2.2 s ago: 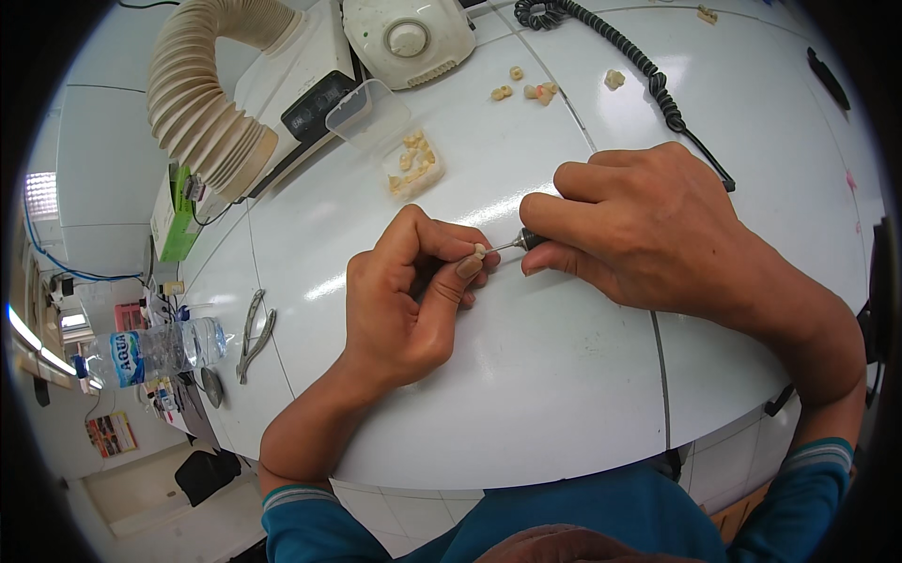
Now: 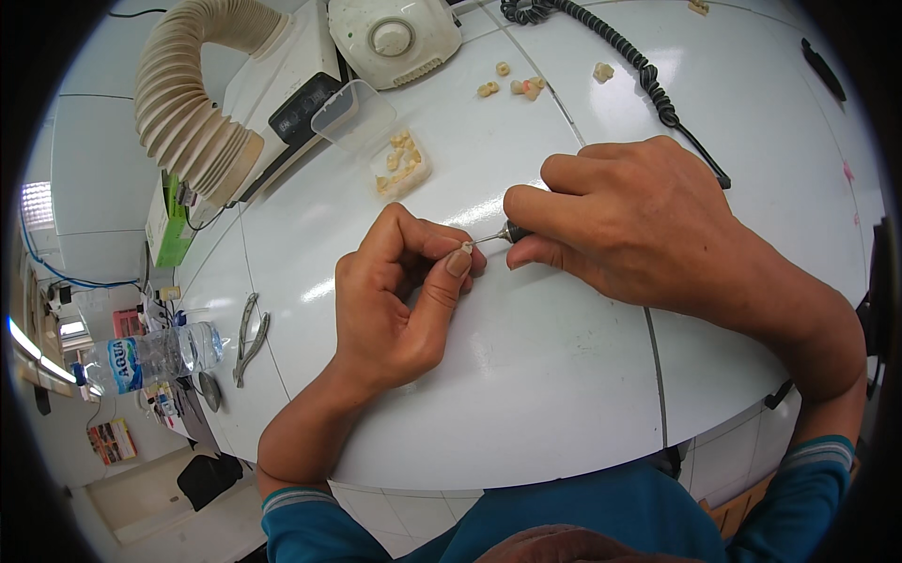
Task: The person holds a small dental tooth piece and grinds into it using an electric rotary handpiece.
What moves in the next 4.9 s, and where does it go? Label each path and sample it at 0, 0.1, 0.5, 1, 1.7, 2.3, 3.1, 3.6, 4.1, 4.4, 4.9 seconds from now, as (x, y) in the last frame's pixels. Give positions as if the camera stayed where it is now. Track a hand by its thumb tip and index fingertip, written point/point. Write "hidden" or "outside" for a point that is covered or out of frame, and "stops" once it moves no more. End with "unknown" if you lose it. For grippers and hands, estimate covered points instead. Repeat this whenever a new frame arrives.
black electric rotary handpiece: (514, 232) (514, 235) (513, 234) (513, 233) (522, 233) (529, 231) (530, 224) (532, 219) (533, 220) stops

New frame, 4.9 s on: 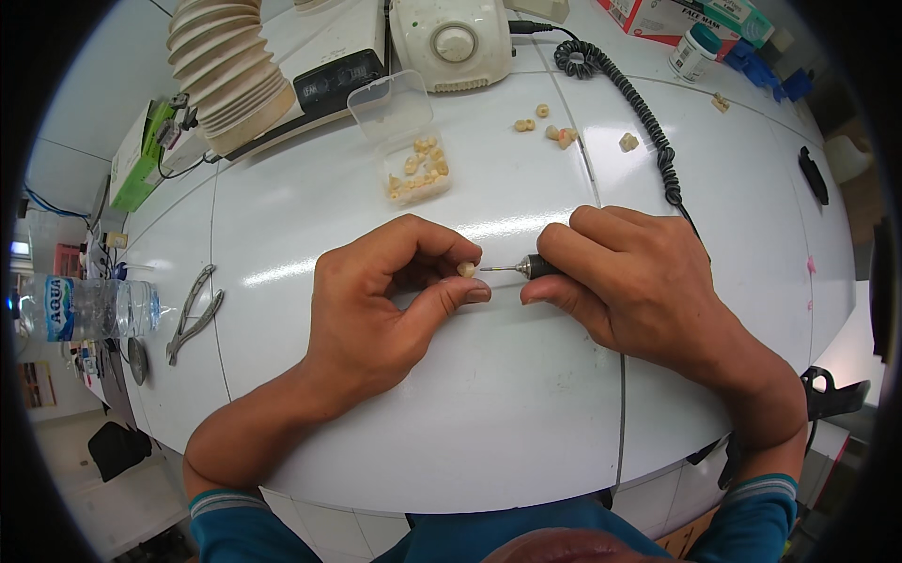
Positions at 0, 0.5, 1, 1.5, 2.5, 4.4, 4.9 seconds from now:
small ivory tooth piece: (467, 269) (463, 273) (468, 272) (470, 275) (464, 288) stops
black electric rotary handpiece: (538, 266) (537, 266) (539, 268) (541, 265) (518, 281) stops
left hand: (462, 289)/(461, 261) (458, 290)/(452, 262) (470, 290)/(455, 265) (476, 288)/(457, 274) (467, 300)/(445, 292) stops
right hand: (530, 297)/(564, 266) (529, 298)/(562, 267) (530, 299)/(562, 267) (531, 297)/(565, 267) (519, 308)/(556, 285) stops

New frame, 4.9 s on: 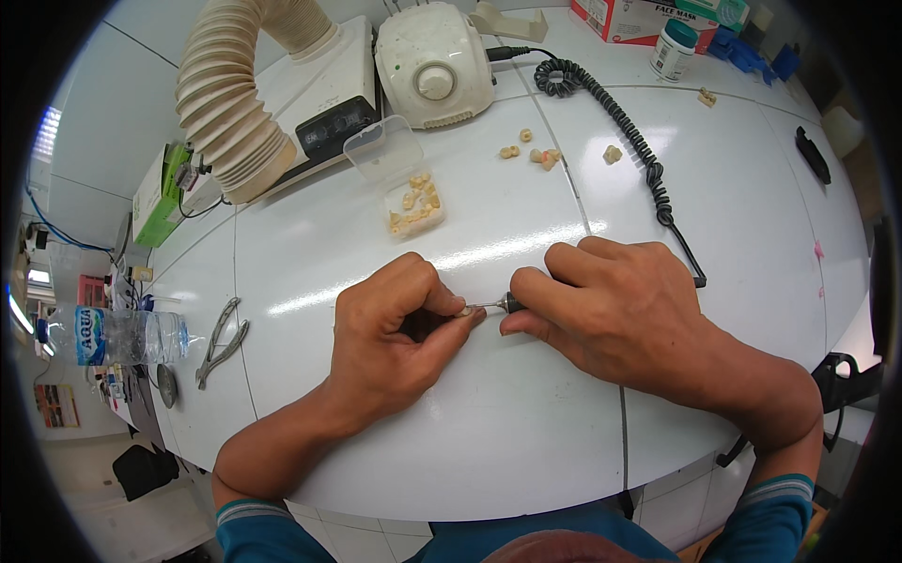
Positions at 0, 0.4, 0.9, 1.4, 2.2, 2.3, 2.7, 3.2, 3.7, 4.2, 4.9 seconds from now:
small ivory tooth piece: (467, 311) (467, 310) (467, 311) (466, 311) (468, 310) (467, 311) (468, 312) (463, 303) (463, 290) (467, 295) (521, 222)
black electric rotary handpiece: (513, 303) (513, 300) (512, 303) (512, 306) (515, 301) (514, 302) (513, 307) (517, 291) (518, 287) (517, 292) (540, 189)
left hand: (470, 313)/(444, 315) (472, 315)/(445, 317) (472, 316)/(444, 317) (470, 315)/(444, 317) (472, 319)/(446, 321) (472, 319)/(446, 321) (471, 318)/(445, 318) (473, 315)/(447, 310) (461, 296)/(460, 281) (463, 301)/(461, 285) (480, 280)/(485, 238)
right hand: (516, 329)/(545, 302) (515, 328)/(545, 301) (516, 330)/(546, 303) (515, 330)/(545, 302) (516, 328)/(544, 299) (515, 329)/(543, 300) (516, 331)/(544, 302) (516, 320)/(547, 293) (516, 314)/(550, 287) (516, 317)/(551, 293) (532, 188)/(553, 211)

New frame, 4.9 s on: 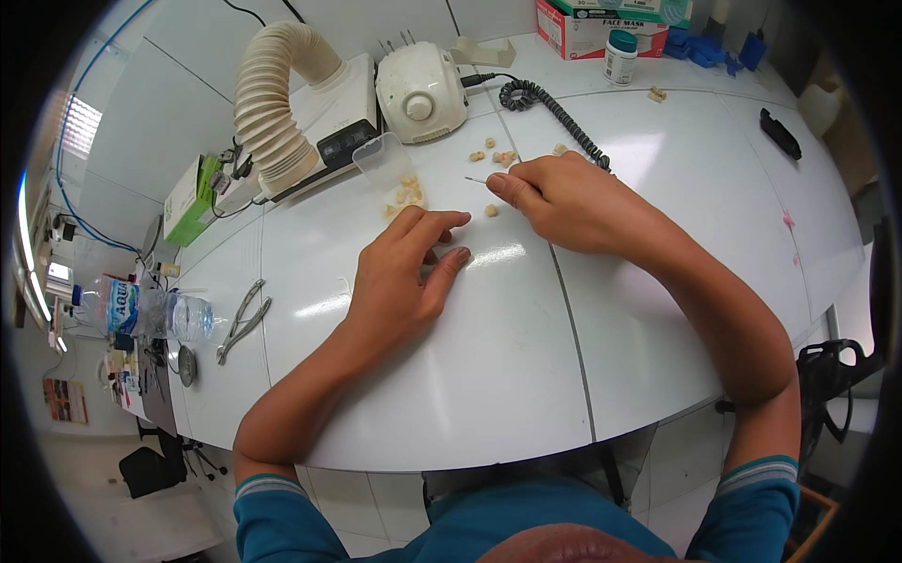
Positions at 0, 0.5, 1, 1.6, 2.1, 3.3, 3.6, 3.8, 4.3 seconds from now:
small ivory tooth piece: (490, 211) hidden hidden (458, 239) (458, 245) (463, 253) stops
black electric rotary handpiece: (505, 184) (511, 186) (512, 211) (508, 237) (509, 245) (509, 249) stops
left hand: (459, 258)/(461, 223) (478, 230)/(480, 211) (457, 230)/(456, 223) (460, 246)/(452, 238) (461, 260)/(458, 239) (465, 265)/(458, 250) stops
right hand: (493, 182)/(520, 203) (500, 184)/(520, 196) (503, 217)/(536, 227) (501, 250)/(544, 244) (497, 261)/(537, 248) stops

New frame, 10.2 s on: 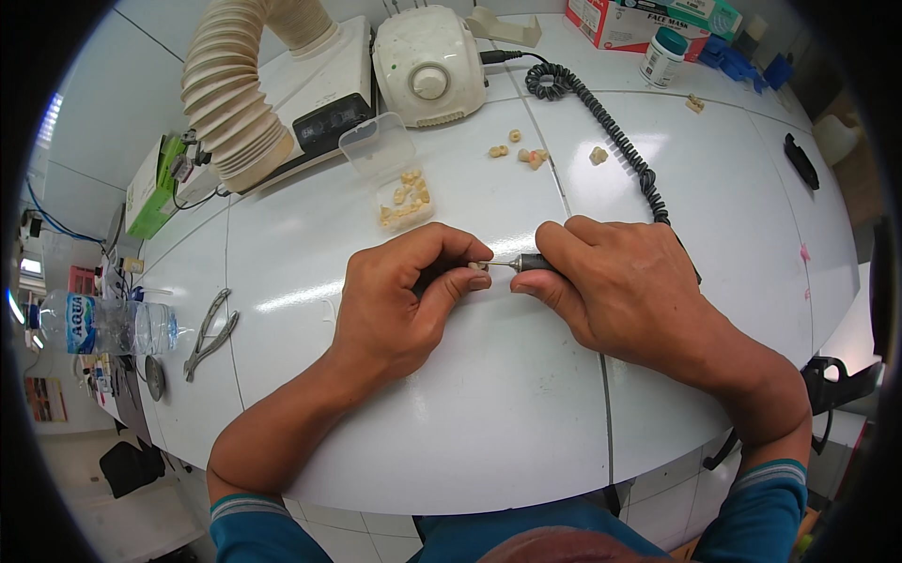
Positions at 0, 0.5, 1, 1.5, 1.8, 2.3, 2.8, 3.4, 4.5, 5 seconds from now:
left hand: (473, 273)/(476, 259) (474, 274)/(475, 262) (472, 280)/(471, 263) (478, 288)/(461, 270) (479, 287)/(460, 272) stops

